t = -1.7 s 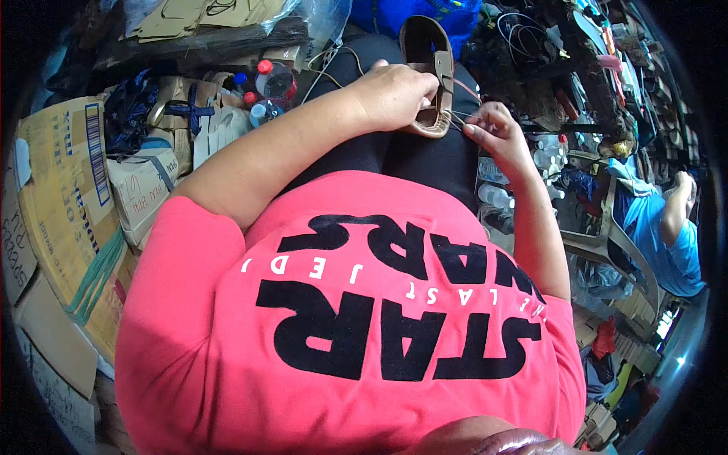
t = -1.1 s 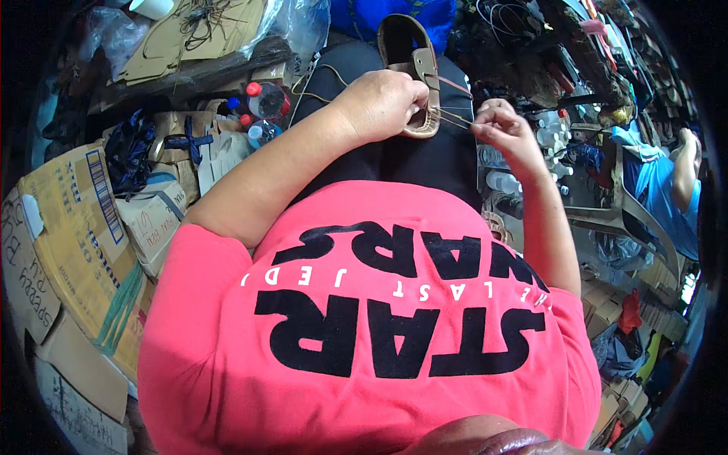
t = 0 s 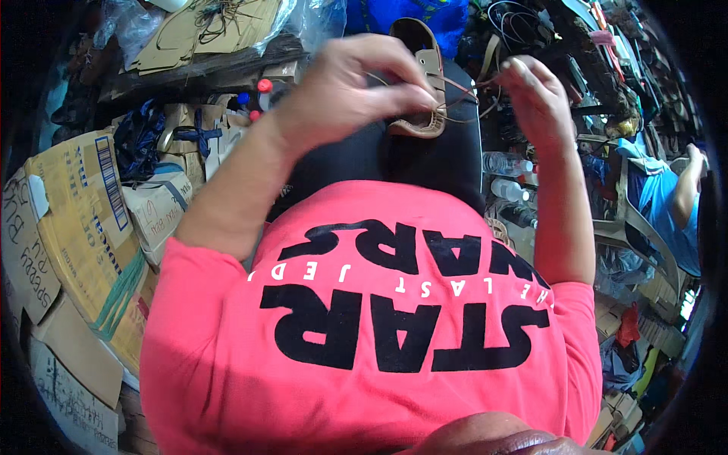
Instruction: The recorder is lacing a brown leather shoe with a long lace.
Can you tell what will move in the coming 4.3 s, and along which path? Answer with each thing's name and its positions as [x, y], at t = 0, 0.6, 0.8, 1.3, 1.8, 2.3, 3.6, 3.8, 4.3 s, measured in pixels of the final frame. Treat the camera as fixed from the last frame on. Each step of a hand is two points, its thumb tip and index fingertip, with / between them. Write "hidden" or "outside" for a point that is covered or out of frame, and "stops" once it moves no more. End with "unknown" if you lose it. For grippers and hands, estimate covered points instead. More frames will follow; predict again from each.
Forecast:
long thin tan lace: [457, 100] [403, 102] [405, 105] [444, 111] [435, 114] [425, 108] [454, 111] [454, 111] [457, 124]
left hand: [416, 100]/[411, 101] [186, 112]/[178, 111] [343, 85]/[342, 54] [438, 106]/[440, 94] [424, 113]/[438, 109] [422, 102]/[434, 92] [339, 39]/[338, 46] [436, 95]/[434, 64] [446, 105]/[447, 68]
right hand: [509, 70]/[498, 71] [582, 185]/[582, 182] [522, 148]/[520, 140] [460, 113]/[457, 107] [462, 125]/[454, 117] [453, 114]/[448, 111] [555, 134]/[547, 125] [466, 111]/[475, 104] [467, 139]/[479, 140]

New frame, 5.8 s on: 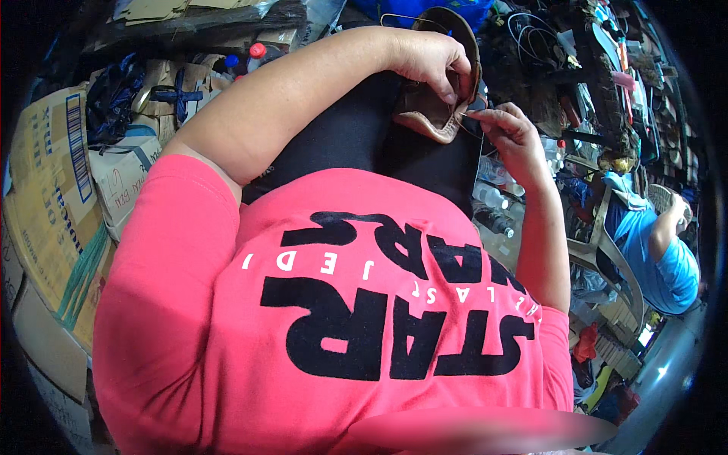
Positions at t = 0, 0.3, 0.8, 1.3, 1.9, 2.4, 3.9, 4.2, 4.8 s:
long thin tan lace: [469, 117] [460, 111] [395, 82] [404, 88] [437, 101] [440, 105] [447, 111] [444, 114] [465, 117]
left hand: [448, 102]/[459, 99] [447, 101]/[457, 88] [235, 5]/outside outside [403, 92]/[419, 95] [402, 92]/[419, 95] [429, 109]/[428, 96] [428, 104]/[431, 95] [421, 109]/[424, 103]
right hand: [484, 127]/[474, 116] [471, 126]/[463, 114] [464, 136]/[457, 118] [465, 141]/[454, 118] [475, 127]/[456, 112] [475, 128]/[456, 113] [452, 119]/[449, 107] [452, 120]/[452, 115] [493, 121]/[496, 117]

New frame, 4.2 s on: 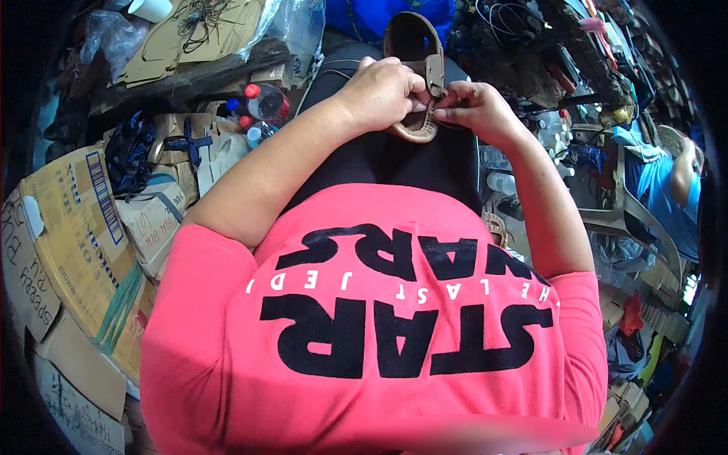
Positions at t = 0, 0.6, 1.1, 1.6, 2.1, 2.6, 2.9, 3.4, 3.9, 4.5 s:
long thin tan lace: [432, 111] [453, 109] [424, 107] [444, 92] [400, 101] [436, 101] [436, 108] [426, 109] [422, 103] [426, 113]
left hand: [413, 105]/[415, 96] [408, 111]/[411, 106] [401, 108]/[403, 107] [394, 98]/[389, 96] [174, 118]/[170, 117] [423, 99]/[422, 72] [422, 99]/[426, 73] [418, 112]/[429, 104] [414, 107]/[423, 103] [377, 119]/[387, 84]
right hand: [441, 115]/[440, 110] [480, 106]/[483, 102] [448, 110]/[440, 104] [524, 61]/[506, 61] [575, 172]/[572, 165] [455, 103]/[450, 97] [451, 109]/[447, 104] [448, 123]/[441, 112] [441, 120]/[439, 120] [475, 119]/[471, 117]

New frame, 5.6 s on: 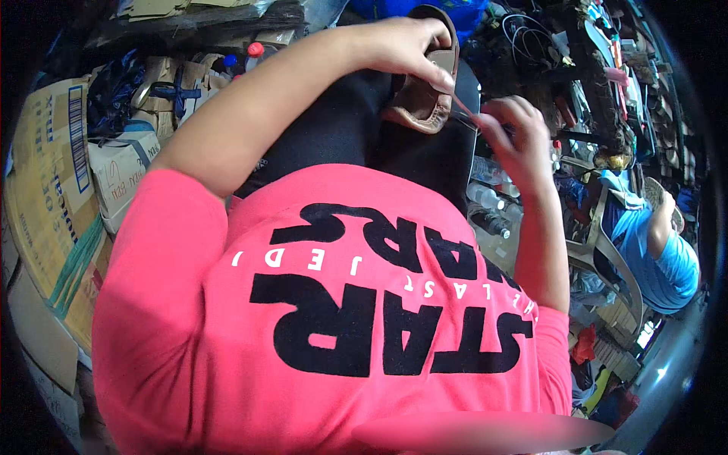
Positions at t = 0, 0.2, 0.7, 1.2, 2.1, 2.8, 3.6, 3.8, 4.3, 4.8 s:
brown leather shoe: [427, 71] [432, 72] [433, 75] [434, 74] [439, 76] [447, 80] [431, 70] stops
long thin tan lace: [462, 119] [448, 105] [465, 126] [455, 117] [465, 125] [467, 117] [418, 80] [423, 88] [436, 99] [435, 100]
left hand: [445, 76]/[437, 42] [448, 93]/[449, 64] [444, 94]/[443, 79] [430, 99]/[448, 86] [445, 96]/[456, 93] [452, 105]/[466, 97] [387, 88]/[403, 86] [400, 88]/[408, 85] [409, 87]/[419, 86] [406, 86]/[418, 89]
right hand: [485, 118]/[492, 112] [452, 116]/[464, 116] [467, 155]/[488, 170] [476, 137]/[471, 123] [481, 131]/[476, 120] [481, 126]/[471, 116] [461, 132]/[448, 109] [459, 132]/[449, 108] [465, 112]/[451, 101] [466, 111]/[450, 102]

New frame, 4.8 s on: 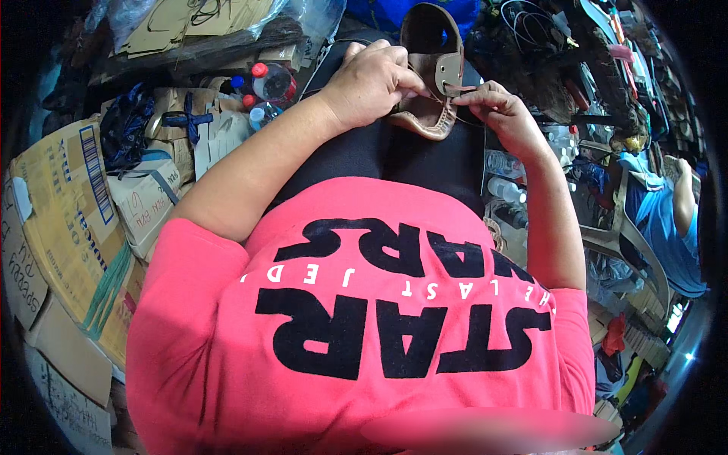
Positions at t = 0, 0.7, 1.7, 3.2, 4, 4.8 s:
long thin tan lace: [439, 101] [442, 103] [451, 102] [464, 100] [448, 108] [461, 108]
left hand: [408, 92]/[421, 93] [407, 89]/[421, 93] [421, 101]/[425, 87] [415, 101]/[417, 101] [404, 142]/[399, 141] [438, 96]/[445, 65]
right hand: [472, 108]/[455, 101] [474, 109]/[456, 102] [462, 110]/[456, 95] [496, 93]/[496, 88] [482, 128]/[480, 133] [472, 106]/[468, 100]

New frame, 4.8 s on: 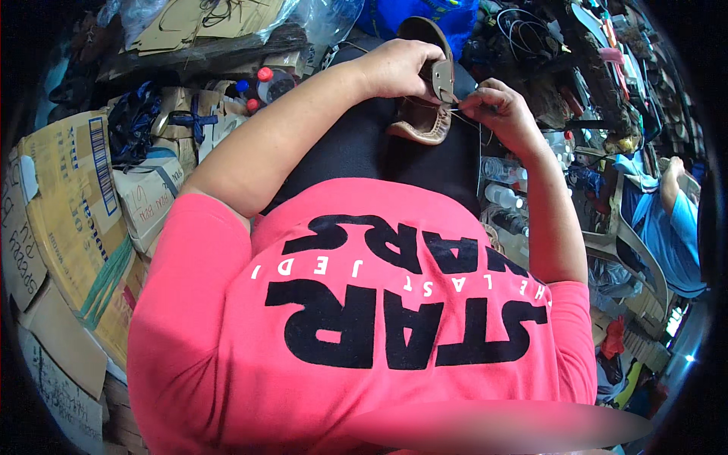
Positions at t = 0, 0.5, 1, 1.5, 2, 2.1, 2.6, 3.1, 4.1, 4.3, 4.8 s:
long thin tan lace: [457, 114] [439, 113] [434, 112] [436, 105] [429, 110] [433, 110] [454, 112] [466, 119] [461, 125] stops
left hand: [435, 101]/[442, 72] [429, 108]/[436, 108] [427, 107]/[441, 106] [420, 107]/[429, 105] [420, 90]/[430, 70] [399, 112]/[405, 89] [354, 2]/[352, 37] [352, 22]/[351, 33] [435, 100]/[436, 82] [408, 100]/[439, 79] [433, 100]/[446, 92]
right hand: [467, 111]/[464, 104] [467, 124]/[455, 115] [470, 119]/[456, 115] [460, 118]/[454, 115] [455, 118]/[452, 109] [473, 122]/[471, 120] [495, 144]/[498, 150] [549, 135]/[544, 125] [476, 141]/[475, 136] [476, 131]/[468, 118] [478, 130]/[467, 117]

